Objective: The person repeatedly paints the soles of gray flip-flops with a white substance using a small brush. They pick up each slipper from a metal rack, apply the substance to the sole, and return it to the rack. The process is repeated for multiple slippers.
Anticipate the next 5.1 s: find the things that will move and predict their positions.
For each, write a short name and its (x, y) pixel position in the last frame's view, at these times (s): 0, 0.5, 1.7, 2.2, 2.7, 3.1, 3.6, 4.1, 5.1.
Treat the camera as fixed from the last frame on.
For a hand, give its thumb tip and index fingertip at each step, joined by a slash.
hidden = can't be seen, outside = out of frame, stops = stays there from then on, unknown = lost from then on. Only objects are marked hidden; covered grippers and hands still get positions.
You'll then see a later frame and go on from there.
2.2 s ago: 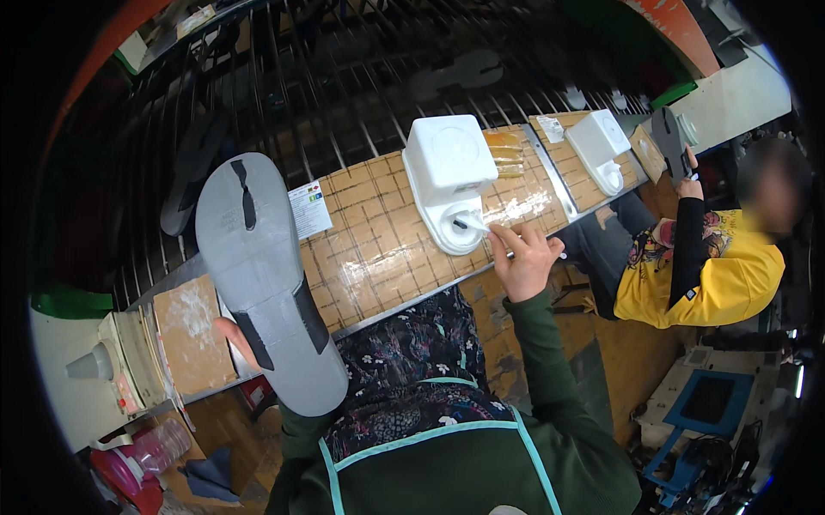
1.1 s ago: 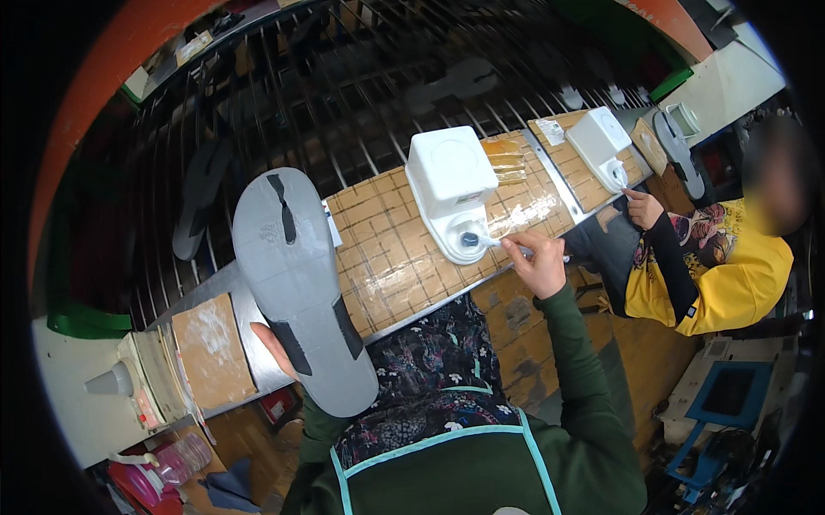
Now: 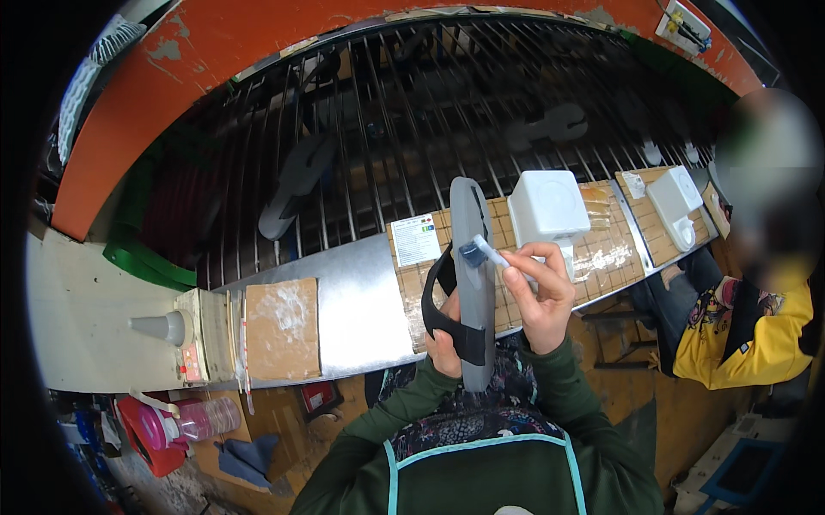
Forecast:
gray flip-flop with black strap: (470, 286) (465, 288) (475, 296) (469, 295) (464, 298) (460, 298) (457, 290) (452, 282) (459, 288)
small white brush: (501, 261) (512, 224) (533, 234) (527, 236) (522, 240) (517, 250) (509, 260) (500, 271) (506, 253)
left hand: (432, 331)/(466, 277) (439, 355)/(466, 314) (443, 351)/(474, 303) (437, 323)/(468, 288) (429, 309)/(459, 284) (425, 302)/(452, 271) (418, 288)/(449, 261) (412, 279)/(443, 254) (394, 272)/(450, 254)
right hand: (504, 272)/(503, 251) (517, 233)/(514, 218) (539, 243)/(539, 227) (531, 245)/(530, 226) (525, 249)/(525, 233) (526, 254)/(523, 239) (514, 267)/(511, 250) (507, 278)/(503, 263) (507, 271)/(508, 255)

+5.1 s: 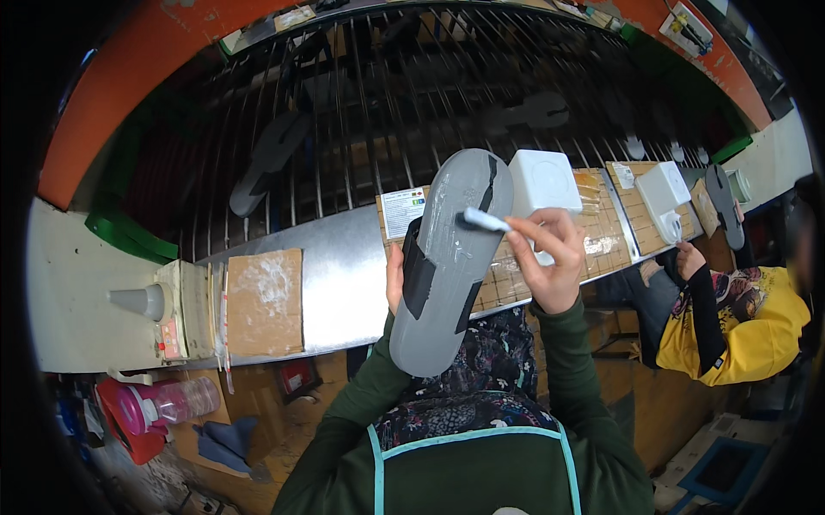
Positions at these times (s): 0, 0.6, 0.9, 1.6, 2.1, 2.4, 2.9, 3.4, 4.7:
gray flip-flop with black strap: (450, 261) (426, 254) (428, 254) (431, 253) (433, 249) (432, 245) (429, 242) (435, 263) (410, 253)
small white brush: (501, 227) (472, 287) (474, 267) (481, 260) (482, 268) (481, 274) (479, 285) (484, 261) (484, 285)
left hand: (384, 243)/(442, 226) (373, 242)/(408, 207) (390, 248)/(414, 216) (394, 243)/(419, 215) (395, 239)/(419, 211) (394, 233)/(413, 204) (392, 227)/(423, 204) (384, 270)/(398, 217) (452, 331)/(396, 220)
right hand: (502, 245)/(503, 229) (475, 297)/(469, 285) (478, 276)/(478, 261) (486, 270)/(484, 252) (490, 276)/(486, 260) (489, 284)/(484, 266) (493, 290)/(485, 275) (488, 272)/(483, 258) (498, 296)/(490, 277)

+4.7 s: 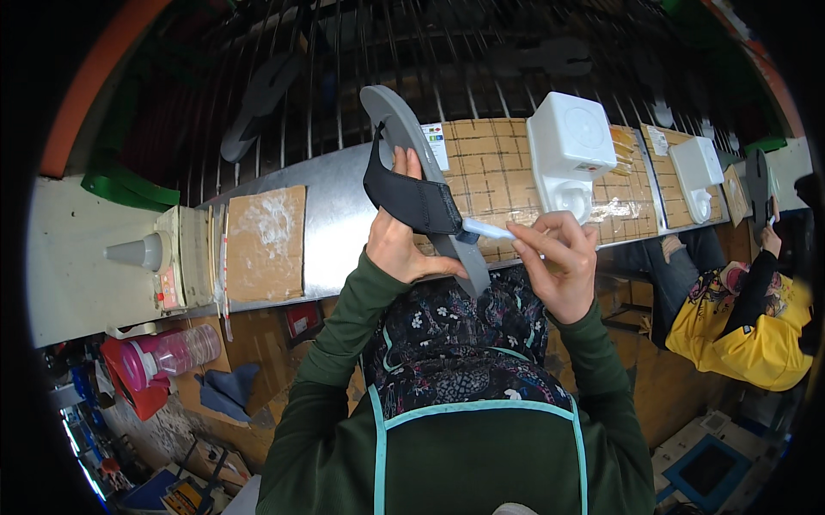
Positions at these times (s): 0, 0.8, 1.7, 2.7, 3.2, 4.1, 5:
gray flip-flop with black strap: (424, 192) (427, 181) (427, 162) (480, 171) (518, 235) (530, 281) (530, 290)
small white brush: (504, 234) (507, 237) (523, 230) (562, 191) (556, 204) (545, 227) (549, 247)
left hand: (464, 282)/(410, 155) (454, 273)/(407, 138) (452, 223)/(393, 107) (453, 153)/(485, 148) (465, 193)/(519, 208) (467, 219)/(537, 254) (468, 225)/(542, 259)
right hand: (518, 248)/(512, 226) (517, 248)/(511, 229) (532, 241)/(529, 222) (567, 206)/(570, 178) (563, 213)/(560, 190) (558, 232)/(549, 217) (561, 251)/(553, 235)

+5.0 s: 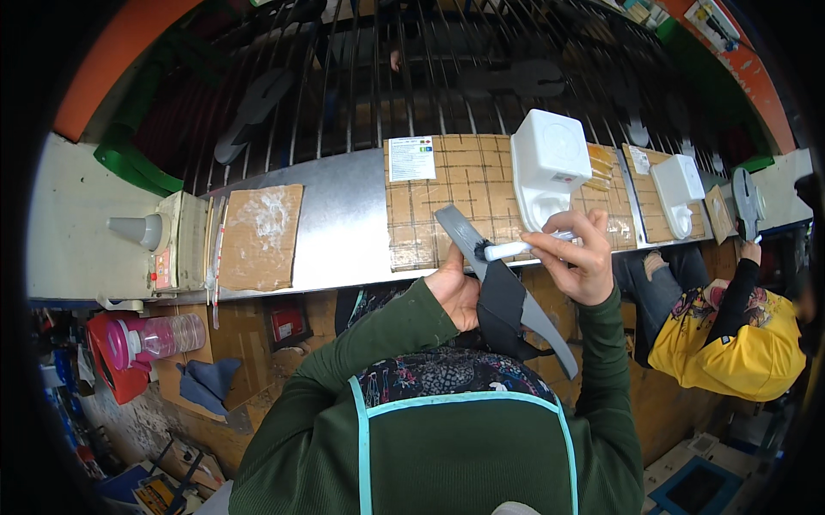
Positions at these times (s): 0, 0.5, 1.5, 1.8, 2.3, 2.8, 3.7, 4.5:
gray flip-flop with black strap: (507, 291) (506, 294) (508, 292) (509, 291) (508, 290) (497, 288) (370, 220) (287, 181)
small white brush: (523, 247) (528, 258) (529, 244) (530, 232) (531, 247) (504, 229) (584, 249) (573, 231)
left hand: (450, 228)/(518, 262) (455, 230)/(519, 270) (448, 230)/(515, 264) (457, 227)/(517, 274) (454, 227)/(512, 272) (477, 235)/(508, 241) (270, 259)/(335, 194) (250, 245)/(271, 184)
right hand: (536, 252)/(527, 235) (541, 262)/(533, 246) (539, 248)/(531, 234) (542, 240)/(535, 222) (541, 251)/(534, 237) (510, 230)/(501, 216) (580, 250)/(583, 246) (573, 233)/(572, 227)

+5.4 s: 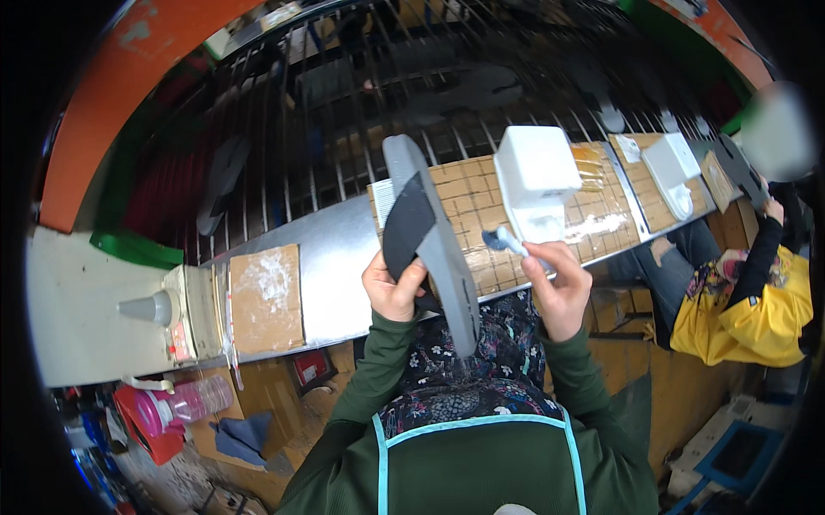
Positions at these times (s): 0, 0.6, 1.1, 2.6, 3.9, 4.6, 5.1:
gray flip-flop with black strap: (431, 242) (438, 251) (448, 255) (437, 251) (420, 225) (406, 206) (403, 208)
small white brush: (520, 250) (484, 243) (501, 213) (489, 244) (483, 252) (479, 250) (470, 259)
left hand: (417, 258)/(414, 248) (431, 281)/(427, 264) (437, 286)/(435, 265) (422, 275)/(421, 256) (407, 247)/(405, 230) (394, 213)/(391, 209) (384, 218)/(382, 192)
right hand: (524, 262)/(526, 246) (491, 252)/(490, 235) (505, 227)/(508, 203) (502, 252)/(495, 234) (492, 260)/(486, 241) (488, 258)/(484, 239) (478, 254)/(471, 233)

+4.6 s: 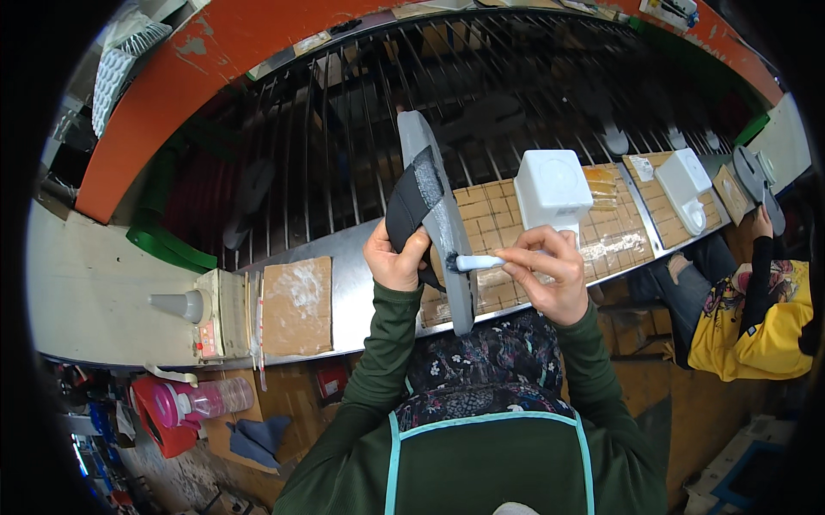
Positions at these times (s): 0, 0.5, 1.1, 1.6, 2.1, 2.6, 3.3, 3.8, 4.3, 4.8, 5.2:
gray flip-flop with black strap: (432, 221) (429, 224) (429, 222) (405, 206) (414, 210) (417, 204) (412, 193) (420, 187) (438, 187) (446, 189) (436, 188)
small white brush: (496, 261) (488, 269) (482, 231) (505, 272) (498, 239) (503, 242) (509, 246) (506, 233) (495, 209) (490, 193) (495, 197)
left hand: (420, 228)/(418, 225) (412, 231)/(410, 209) (418, 231)/(398, 200) (418, 228)/(391, 212) (431, 235)/(404, 214) (433, 231)/(407, 211) (419, 210)/(395, 194) (416, 186)/(404, 184) (418, 176)/(422, 181) (419, 171)/(430, 180) (408, 168)/(432, 174)
right hand: (505, 269)/(501, 251) (496, 265)/(489, 245) (486, 245)/(481, 230) (508, 280)/(503, 266) (506, 249)/(503, 232) unknown

